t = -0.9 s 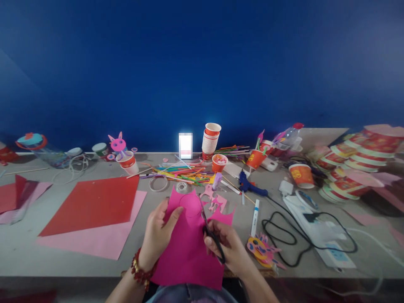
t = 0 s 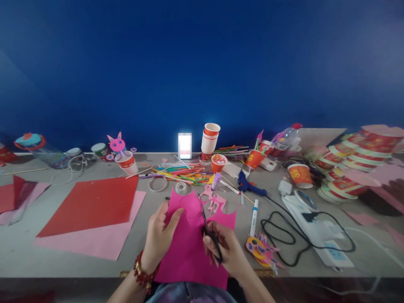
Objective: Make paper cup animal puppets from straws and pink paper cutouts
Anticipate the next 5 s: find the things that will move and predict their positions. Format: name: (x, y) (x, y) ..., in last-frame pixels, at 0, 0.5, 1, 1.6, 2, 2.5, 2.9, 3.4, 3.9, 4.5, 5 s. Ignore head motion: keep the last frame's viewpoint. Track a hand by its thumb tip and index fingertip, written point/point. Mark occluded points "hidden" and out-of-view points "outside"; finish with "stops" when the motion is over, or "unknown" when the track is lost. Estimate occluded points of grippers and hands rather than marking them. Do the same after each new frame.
magenta paper sheet: (189, 244) (188, 245) (188, 245) (185, 248) (185, 248) (182, 249) (179, 249) (177, 250) (169, 251) (167, 252) (165, 252)
black-handled scissors: (207, 230) (207, 229) (207, 229) (208, 230) (208, 230) (209, 231) (209, 230) (210, 232) (210, 233) (210, 235) (212, 237)
right hand: (203, 236)/(209, 240) (203, 234)/(208, 241) (203, 234)/(208, 242) (204, 236)/(209, 244) (203, 236)/(209, 244) (203, 235)/(212, 243) (204, 236)/(211, 242) (205, 236)/(213, 245) (205, 240)/(214, 246) (206, 244)/(216, 249) (207, 245)/(215, 248)

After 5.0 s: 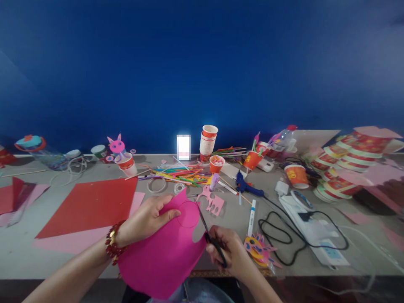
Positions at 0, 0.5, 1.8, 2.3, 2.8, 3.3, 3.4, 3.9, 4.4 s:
magenta paper sheet: (163, 251) (159, 251) (153, 258) (151, 261) (151, 260) (148, 261) (149, 261) (147, 263) (144, 263)
left hand: (179, 208)/(176, 210) (178, 209)/(179, 209) (180, 214)/(178, 212) (180, 216)/(178, 216) (181, 216)/(178, 216) (182, 217)/(176, 217) stops
right hand: (204, 244)/(213, 247) (204, 245)/(215, 249) (206, 251)/(220, 252) (205, 253)/(219, 252) (204, 253)/(217, 252) (205, 253)/(217, 252) (208, 253)/(216, 252) stops

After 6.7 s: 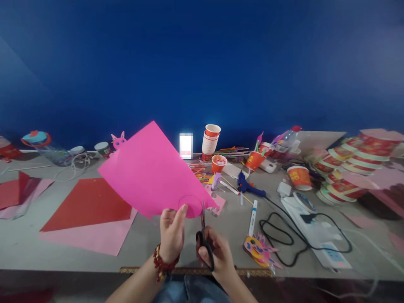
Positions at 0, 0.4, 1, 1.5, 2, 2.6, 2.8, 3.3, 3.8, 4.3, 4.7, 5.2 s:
magenta paper sheet: (153, 175) (147, 177) (151, 179) (155, 178) (159, 176) (163, 173) (164, 174) (166, 171) (168, 173) (169, 173) (175, 175) (183, 178)
black-handled scissors: (204, 233) (203, 233) (203, 232) (207, 235) (208, 236) (211, 238) stops
left hand: (184, 206)/(180, 212) (185, 211)/(182, 222) (188, 211)/(188, 220) (188, 210)/(184, 224) (188, 208)/(187, 226) (189, 207)/(183, 226) (189, 208)/(179, 227) (189, 208)/(173, 224) (188, 209)/(170, 224) (187, 208)/(170, 222) (189, 213)/(171, 223) (191, 218)/(176, 229)
right hand: (200, 249)/(201, 251) (200, 246)/(199, 248) (201, 243)/(202, 249) (203, 244)/(206, 250) (206, 244)/(210, 251) (207, 246)/(215, 252) (209, 245)/(217, 253) (210, 245)/(218, 252) (208, 248)/(217, 252) (207, 249)/(219, 252) (210, 249)/(216, 254) (209, 251)/(217, 254)

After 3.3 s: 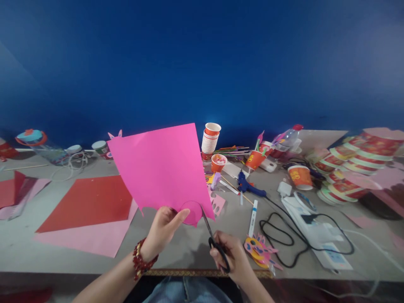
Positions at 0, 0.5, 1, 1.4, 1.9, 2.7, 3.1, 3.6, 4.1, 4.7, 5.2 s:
magenta paper sheet: (164, 171) (166, 173) (168, 173) (174, 175) (182, 178) (185, 178) (187, 179) (194, 181) (196, 182) (197, 183) (200, 183)
left hand: (188, 209)/(171, 225) (187, 210)/(169, 225) (186, 209)/(169, 224) (188, 214)/(170, 225) (190, 220)/(174, 230) (190, 220)/(173, 228) (188, 220)/(174, 229) (189, 226)/(184, 234) (190, 226)/(181, 233) (190, 227)/(178, 234) (188, 227)/(178, 230)
right hand: (210, 247)/(218, 254) (207, 250)/(217, 254) (207, 251)/(219, 254) (210, 251)/(216, 256) (208, 253)/(216, 256) (208, 253)/(221, 255) (209, 255)/(223, 255) (205, 260)/(225, 255) (209, 259)/(225, 255) (211, 260)/(228, 255) (210, 260)/(230, 256)

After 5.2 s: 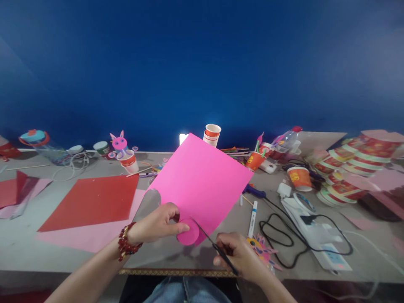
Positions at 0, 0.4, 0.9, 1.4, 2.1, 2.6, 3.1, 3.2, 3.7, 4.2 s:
magenta paper sheet: (201, 183) (204, 181) (210, 191) (212, 194) (215, 195) (220, 196) (210, 199) (213, 196) (224, 194) (228, 195)
black-handled scissors: (215, 245) (211, 246) (209, 244) (209, 245) (210, 244) (205, 245) (204, 244) (203, 242) stops
left hand: (188, 227)/(179, 230) (187, 217)/(177, 220) (189, 219)/(176, 222) (189, 219)/(175, 222) (188, 214)/(179, 220) (182, 213)/(187, 210) (183, 211)/(185, 219) (185, 211)/(183, 224) (188, 218)/(186, 230) (190, 218)/(186, 231)
right hand: (210, 260)/(230, 256) (205, 262)/(223, 259) (207, 258)/(216, 257) (205, 259)/(221, 260) (203, 257)/(222, 257) (211, 256)/(203, 264) (203, 260)/(202, 261) (205, 260)/(201, 258) (204, 254)/(203, 257) (206, 253)/(204, 257)

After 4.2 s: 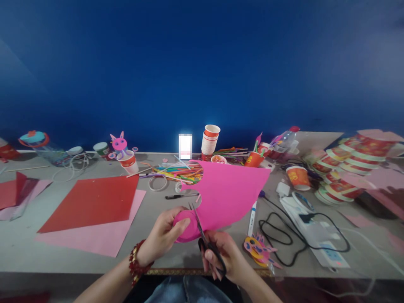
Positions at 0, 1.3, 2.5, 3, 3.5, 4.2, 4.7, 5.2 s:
magenta paper sheet: (227, 194) (225, 199) (218, 205) (218, 206) (218, 208) (221, 209) (216, 210) (217, 211)
right hand: (206, 251)/(204, 256) (205, 252)/(209, 257) (208, 258)/(214, 256) (204, 256)/(213, 258) (205, 261)/(209, 261) (205, 256)/(212, 258) (205, 256)/(213, 259) (202, 261)/(213, 259)

